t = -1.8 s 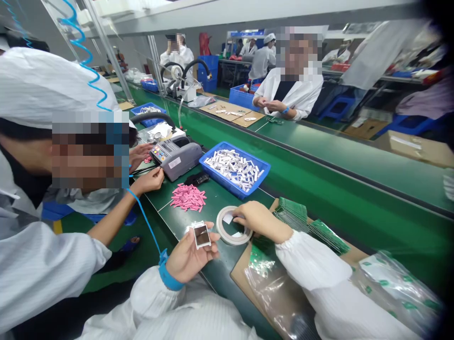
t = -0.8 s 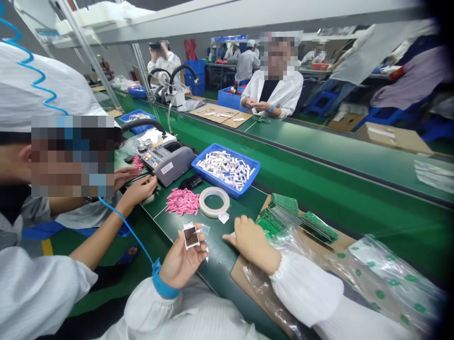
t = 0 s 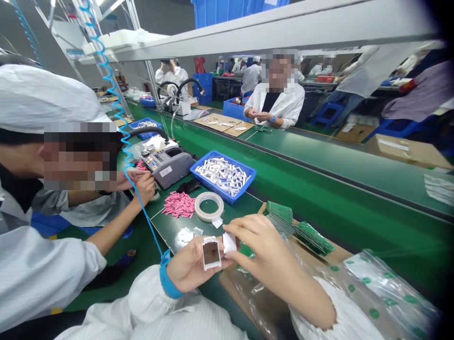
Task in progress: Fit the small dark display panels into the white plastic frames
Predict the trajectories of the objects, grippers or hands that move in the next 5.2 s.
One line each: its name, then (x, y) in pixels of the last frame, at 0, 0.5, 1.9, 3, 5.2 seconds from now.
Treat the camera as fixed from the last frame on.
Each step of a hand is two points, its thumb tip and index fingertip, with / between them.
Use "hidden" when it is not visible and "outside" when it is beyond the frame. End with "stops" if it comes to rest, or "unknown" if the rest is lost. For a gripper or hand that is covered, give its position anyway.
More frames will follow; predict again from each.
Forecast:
white plastic frame with dark panel: (211, 253) (224, 248) (223, 255) (243, 254) (274, 278)
small white backing panel: (229, 243) (241, 237) (246, 248) (293, 265) hidden
left hand: (203, 243)/(223, 246) (217, 237)/(233, 242) (215, 238)/(241, 252) (234, 259)/(245, 234) (251, 268)/(271, 257)
right hand: (229, 247)/(224, 234) (243, 228)/(237, 226) (252, 246)/(232, 242) (286, 275)/(278, 267) unknown

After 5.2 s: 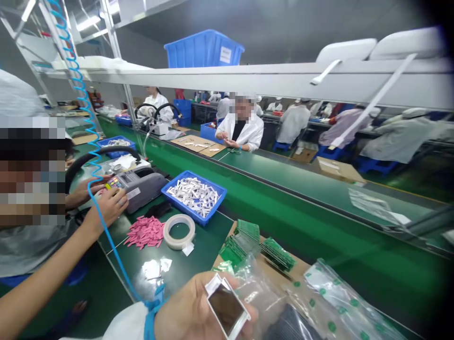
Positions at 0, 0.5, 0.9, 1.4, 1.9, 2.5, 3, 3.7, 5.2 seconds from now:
white plastic frame with dark panel: (227, 307) (241, 307) (226, 295) (210, 283) (178, 306) (152, 325) (122, 296) (102, 281) (162, 276)
small white backing panel: hidden hidden hidden (254, 288) (208, 262) (160, 322) (134, 294) (114, 279) (171, 271)
left hand: (205, 299)/(227, 282) (219, 310)/(239, 286) (216, 300)/(231, 269) (202, 290)/(218, 260) unknown

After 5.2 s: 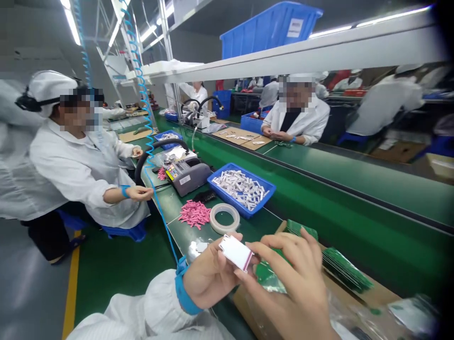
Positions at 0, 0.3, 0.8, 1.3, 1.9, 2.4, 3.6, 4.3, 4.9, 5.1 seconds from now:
white plastic frame with dark panel: hidden hidden hidden hidden hidden (213, 262) (209, 251) stops
small white backing panel: (236, 251) (255, 261) hidden hidden hidden hidden hidden hidden hidden hidden
small pink rubber strip: (248, 262) (264, 267) hidden hidden hidden hidden hidden hidden hidden hidden
white plastic frame: hidden hidden hidden hidden hidden hidden hidden hidden (206, 248) (200, 258)
left hand: (223, 252)/(240, 237) (246, 267)/(262, 245) (266, 256)/(282, 259) (273, 266)/(297, 274) (244, 258)/(251, 249) (201, 265)/(208, 258) (225, 275)/(240, 272) (210, 243)/(217, 246) (203, 238)/(211, 233) (202, 237)/(211, 241)
right hand: (241, 259)/(248, 252) (259, 264)/(263, 260) (260, 285)/(277, 247) (272, 289)/(287, 265) (323, 296)/(322, 255) (367, 272)/(360, 265) (264, 217)/(258, 215) (244, 197)/(246, 196) (211, 254)/(207, 249) (210, 211)/(211, 212)

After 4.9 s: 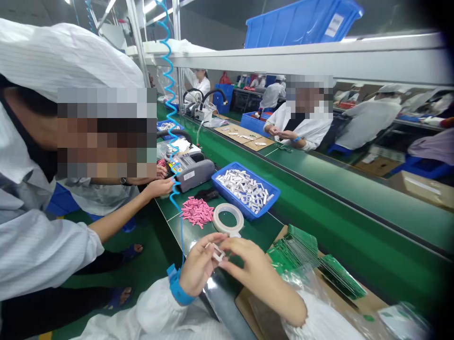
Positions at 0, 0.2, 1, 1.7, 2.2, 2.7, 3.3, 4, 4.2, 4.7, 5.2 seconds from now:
white plastic frame: (217, 252) (210, 263) (213, 259) (289, 296) outside outside (292, 330) (229, 328) (232, 311) outside outside
thin dark display panel: hidden hidden hidden (336, 306) (336, 318) (312, 300) (297, 291) (236, 283) (241, 279) (280, 319) outside
left hand: (216, 242)/(222, 236) (214, 241)/(220, 244) (214, 244)/(221, 243) (282, 288)/(303, 292) outside/(330, 339) outside/(319, 330) outside/(307, 317) outside/(237, 310) (226, 324)/(242, 303) outside/(303, 339) outside
right hand: (222, 259)/(218, 253) (220, 212)/(219, 213) (209, 190)/(212, 189) (336, 297)/(332, 291) (325, 298)/(320, 304) (320, 282)/(323, 298) (309, 274)/(309, 289) unknown

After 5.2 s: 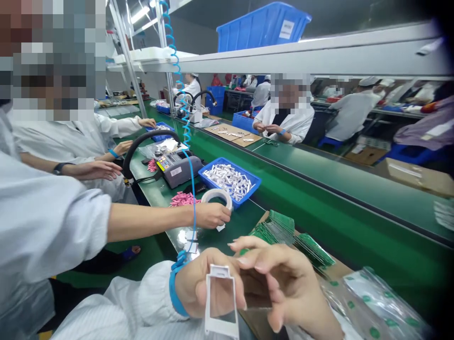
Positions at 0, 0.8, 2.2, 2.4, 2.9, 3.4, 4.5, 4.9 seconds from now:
white plastic frame: (221, 302) (236, 305) (197, 231) (208, 233) (224, 245) (230, 262) (232, 259) (207, 250)
thin dark display panel: (255, 287) (248, 267) (216, 235) (224, 228) (249, 240) (230, 260) (231, 257) (206, 250)
left hand: (208, 294)/(245, 304) outside/(252, 296) (188, 219)/(211, 229) (200, 220)/(223, 233) (218, 239)/(241, 249) (222, 264)/(241, 259) (217, 262)/(232, 269) (179, 239)/(184, 228)
right hand: (281, 339)/(259, 265) (261, 254)/(260, 266) (223, 234)/(222, 240) (241, 239)/(240, 225) (251, 248)/(255, 234) (239, 263)/(235, 251) (233, 259)/(228, 242) (209, 255)/(208, 242)

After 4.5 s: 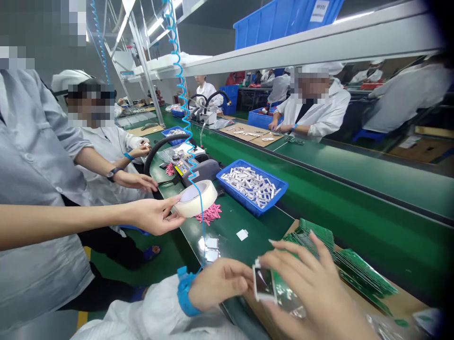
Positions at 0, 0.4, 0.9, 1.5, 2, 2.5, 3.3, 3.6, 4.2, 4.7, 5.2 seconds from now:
white plastic frame: (265, 282) (229, 262) (227, 261) (227, 261) (227, 261) (227, 261) (227, 261) (227, 261) (227, 261) (227, 261) hidden
thin dark display panel: (265, 281) (229, 262) (227, 261) (227, 261) (227, 261) (227, 261) (227, 261) (227, 261) (227, 261) (227, 261) hidden
wide roll of clear tape: (195, 198) (195, 198) (195, 209) (274, 258) (275, 250) (280, 243) (276, 258) (255, 253) (225, 231) (218, 233) (219, 235)
left hand: (249, 287)/(264, 293) (202, 253)/(207, 241) (188, 220)/(199, 206) (235, 270)/(236, 222) (258, 272)/(268, 252) (239, 245)/(245, 256) (219, 219)/(231, 215) (233, 273)/(229, 268) (209, 246)/(211, 238) (209, 252)/(206, 255) (212, 245)/(206, 249)
right hand: (265, 281)/(258, 261) (232, 267)/(230, 253) (207, 211)/(197, 200) (291, 254)/(296, 267) (286, 258)/(286, 263) (297, 251)/(285, 250) (278, 263)/(275, 243) (256, 269)/(244, 250) (233, 247)/(214, 226) (231, 251)/(216, 246) (224, 249)/(217, 249)

